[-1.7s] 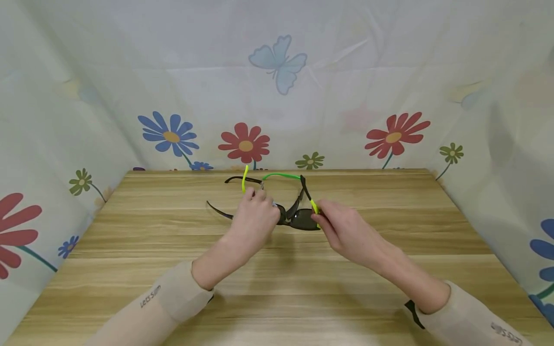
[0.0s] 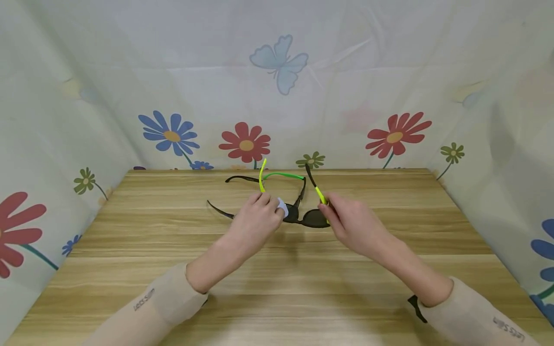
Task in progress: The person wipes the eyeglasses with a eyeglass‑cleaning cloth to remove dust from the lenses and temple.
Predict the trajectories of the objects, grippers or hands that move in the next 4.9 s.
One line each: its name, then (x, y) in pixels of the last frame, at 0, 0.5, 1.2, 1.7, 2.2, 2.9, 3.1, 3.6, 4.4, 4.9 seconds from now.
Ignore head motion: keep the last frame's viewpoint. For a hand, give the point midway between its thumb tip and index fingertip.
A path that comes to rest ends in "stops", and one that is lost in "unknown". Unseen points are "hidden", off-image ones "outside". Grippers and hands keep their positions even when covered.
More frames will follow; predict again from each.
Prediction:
black sunglasses with neon yellow temples: (300, 220) (304, 227) (315, 235) (327, 238) (330, 233) (321, 223) (321, 223) (321, 225) (323, 227) (329, 229)
light blue cleaning cloth: (282, 208) (280, 209) (286, 239) (296, 251) (300, 252) (297, 244) (297, 245) (298, 249) (290, 248) (272, 240)
left hand: (279, 212) (277, 213) (285, 232) (295, 239) (298, 243) (297, 239) (297, 241) (300, 246) (292, 246) (277, 238)
right hand: (325, 210) (330, 209) (334, 203) (335, 198) (334, 189) (326, 224) (330, 223) (328, 226) (328, 230) (335, 231)

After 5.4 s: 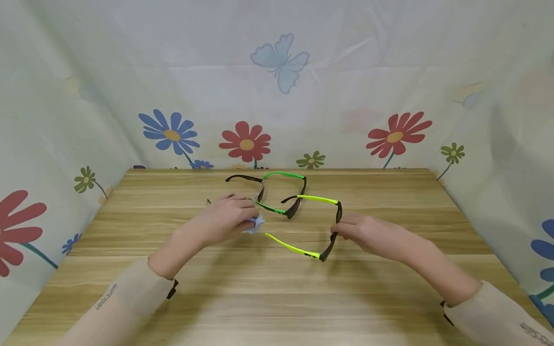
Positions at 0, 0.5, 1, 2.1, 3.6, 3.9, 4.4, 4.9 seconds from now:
black sunglasses with neon yellow temples: (335, 232) (328, 232) (322, 230) (321, 229) (337, 230) (332, 236) (319, 246) (306, 254)
light blue cleaning cloth: (255, 224) (282, 246) (294, 254) (294, 255) (249, 228) (260, 220) (273, 216) (282, 218)
left hand: (261, 223) (287, 243) (299, 250) (296, 252) (255, 226) (265, 218) (276, 214) (284, 216)
right hand: (340, 234) (333, 234) (327, 233) (328, 230) (340, 232) (337, 237) (327, 246) (314, 253)

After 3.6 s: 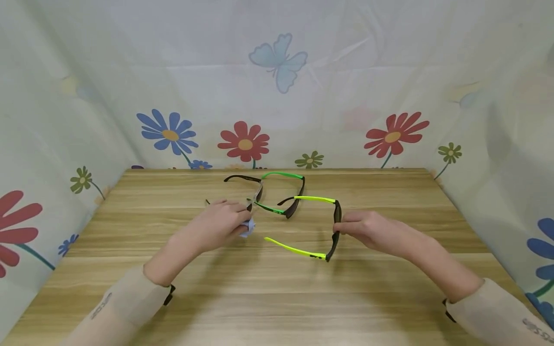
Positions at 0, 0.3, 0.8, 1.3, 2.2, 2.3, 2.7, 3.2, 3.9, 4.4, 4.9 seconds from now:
black sunglasses with neon yellow temples: (336, 230) (331, 235) (318, 246) (305, 254) (300, 255) (300, 256) (304, 252) (313, 244) (315, 242) (312, 246) (305, 250)
light blue cleaning cloth: (248, 228) (259, 220) (272, 216) (281, 218) (290, 220) (291, 220) (286, 219) (268, 211) (261, 203) (278, 211) (291, 212)
left hand: (254, 225) (264, 217) (275, 214) (283, 216) (293, 219) (293, 220) (289, 218) (272, 212) (266, 203) (282, 209) (293, 212)
right hand: (339, 232) (336, 236) (326, 245) (313, 252) (309, 251) (308, 252) (312, 250) (323, 240) (324, 240) (318, 246) (311, 248)

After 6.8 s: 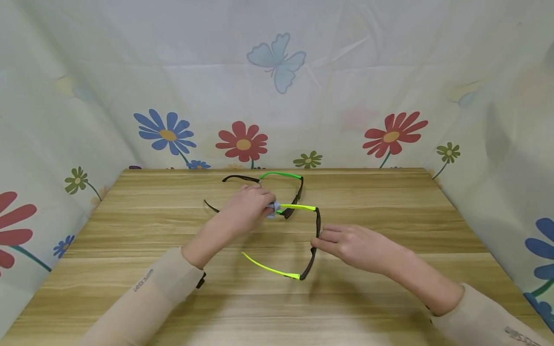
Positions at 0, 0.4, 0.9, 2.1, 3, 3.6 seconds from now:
black sunglasses with neon yellow temples: (315, 244) (328, 234) (353, 220) (359, 206) (351, 200) (350, 200)
light blue cleaning cloth: (274, 209) (258, 207) (249, 207) (255, 221) (248, 233) (226, 240)
left hand: (278, 209) (263, 207) (253, 207) (260, 219) (254, 231) (235, 235)
right hand: (324, 241) (332, 232) (358, 224) (360, 209) (353, 201) (363, 197)

